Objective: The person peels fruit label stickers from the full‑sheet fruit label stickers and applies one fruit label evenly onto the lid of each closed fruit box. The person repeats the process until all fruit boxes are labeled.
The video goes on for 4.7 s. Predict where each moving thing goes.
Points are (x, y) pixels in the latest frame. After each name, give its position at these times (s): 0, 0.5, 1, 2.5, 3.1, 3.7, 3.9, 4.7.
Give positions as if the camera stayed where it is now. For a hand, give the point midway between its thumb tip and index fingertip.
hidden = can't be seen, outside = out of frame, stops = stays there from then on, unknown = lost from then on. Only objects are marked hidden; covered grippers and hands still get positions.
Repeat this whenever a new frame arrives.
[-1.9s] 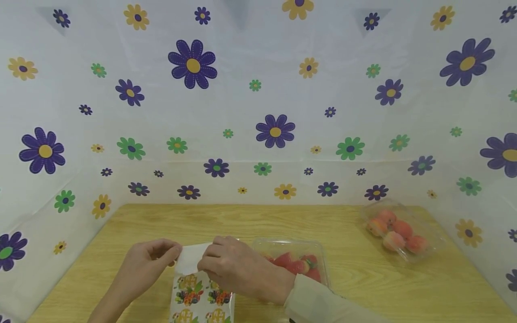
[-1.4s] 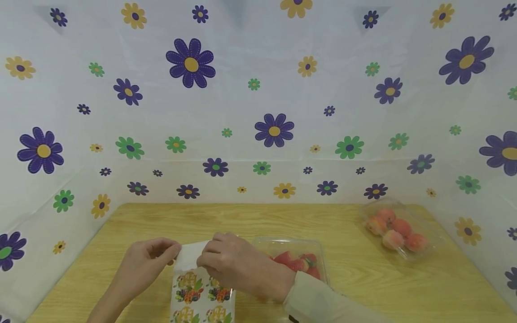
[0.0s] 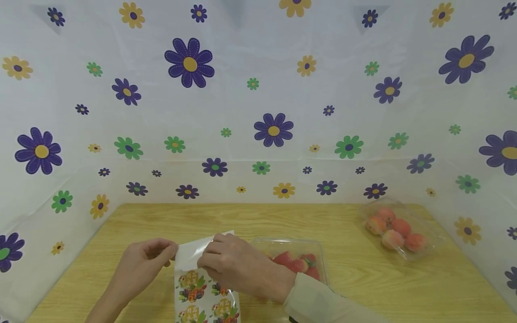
single fruit label sticker: hidden hidden hidden (215, 255) (228, 239) (253, 231) (260, 231) (279, 241)
left hand: (177, 240) (177, 240) (176, 240) (175, 240) (178, 240) (183, 240) (183, 238) (208, 260)
right hand: (197, 262) (197, 263) (197, 264) (207, 251) (230, 234) (251, 226) (257, 223) (275, 229)

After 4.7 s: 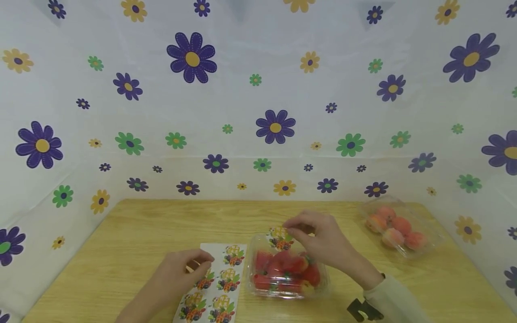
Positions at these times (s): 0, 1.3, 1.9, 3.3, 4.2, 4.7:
single fruit label sticker: (279, 239) (290, 253) (287, 256) stops
left hand: (208, 256) (235, 273) (219, 265) stops
right hand: (276, 226) (286, 237) (284, 240) (282, 242) stops

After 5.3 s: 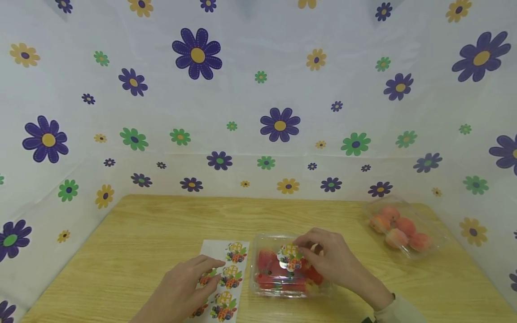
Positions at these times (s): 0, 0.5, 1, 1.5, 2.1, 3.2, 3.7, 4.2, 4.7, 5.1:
left hand: (218, 265) (219, 265) (218, 265) (217, 265) (215, 266) (216, 267) (215, 267) (209, 263) (207, 268) (203, 270)

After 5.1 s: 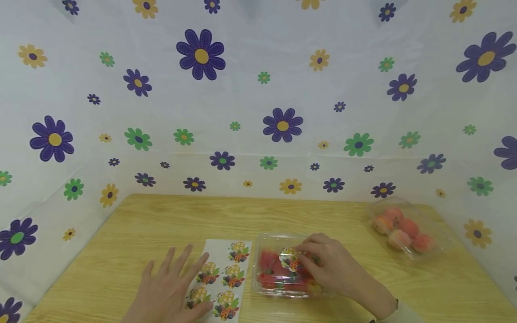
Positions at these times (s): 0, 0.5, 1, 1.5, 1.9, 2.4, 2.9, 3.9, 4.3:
left hand: (206, 269) (207, 269) (208, 270) (210, 270) (210, 270) (210, 270) (210, 271) (217, 270) (215, 271)
right hand: (286, 248) (285, 248) (285, 249) (286, 249) (286, 249) (286, 250) (286, 252) (283, 270) (287, 278)

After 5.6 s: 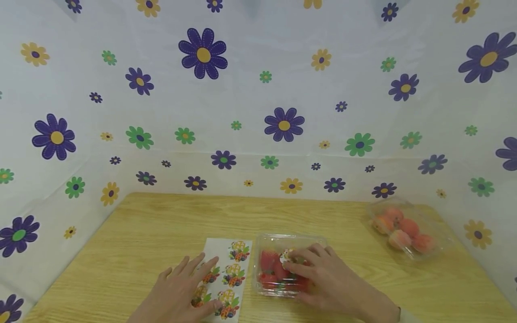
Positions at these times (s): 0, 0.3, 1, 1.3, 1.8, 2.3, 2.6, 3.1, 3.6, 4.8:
single fruit label sticker: (292, 259) (292, 260) (292, 261) (292, 261) (291, 261) (292, 260) (292, 258) (293, 251) (296, 232) (294, 209)
clear box of strawberries: (292, 266) (292, 266) (292, 266) (292, 266) (292, 266) (293, 266) (293, 264) (293, 258) (296, 238) (294, 218)
right hand: (278, 273) (275, 275) (273, 264) (272, 265) (273, 263) (273, 261) (274, 260) (275, 252) (277, 233) (278, 213)

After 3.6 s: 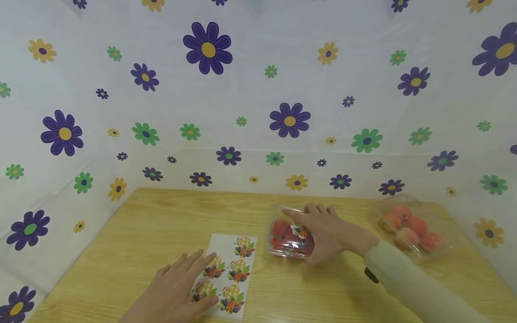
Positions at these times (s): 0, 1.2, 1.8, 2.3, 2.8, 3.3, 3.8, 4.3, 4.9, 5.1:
single fruit label sticker: (301, 229) (299, 206) stops
clear box of strawberries: (301, 235) (299, 215) stops
left hand: (212, 269) (210, 268) (210, 267) (204, 263) (200, 267) stops
right hand: (282, 230) (283, 210) (283, 210) (329, 204) (376, 209) (381, 216) (383, 215) stops

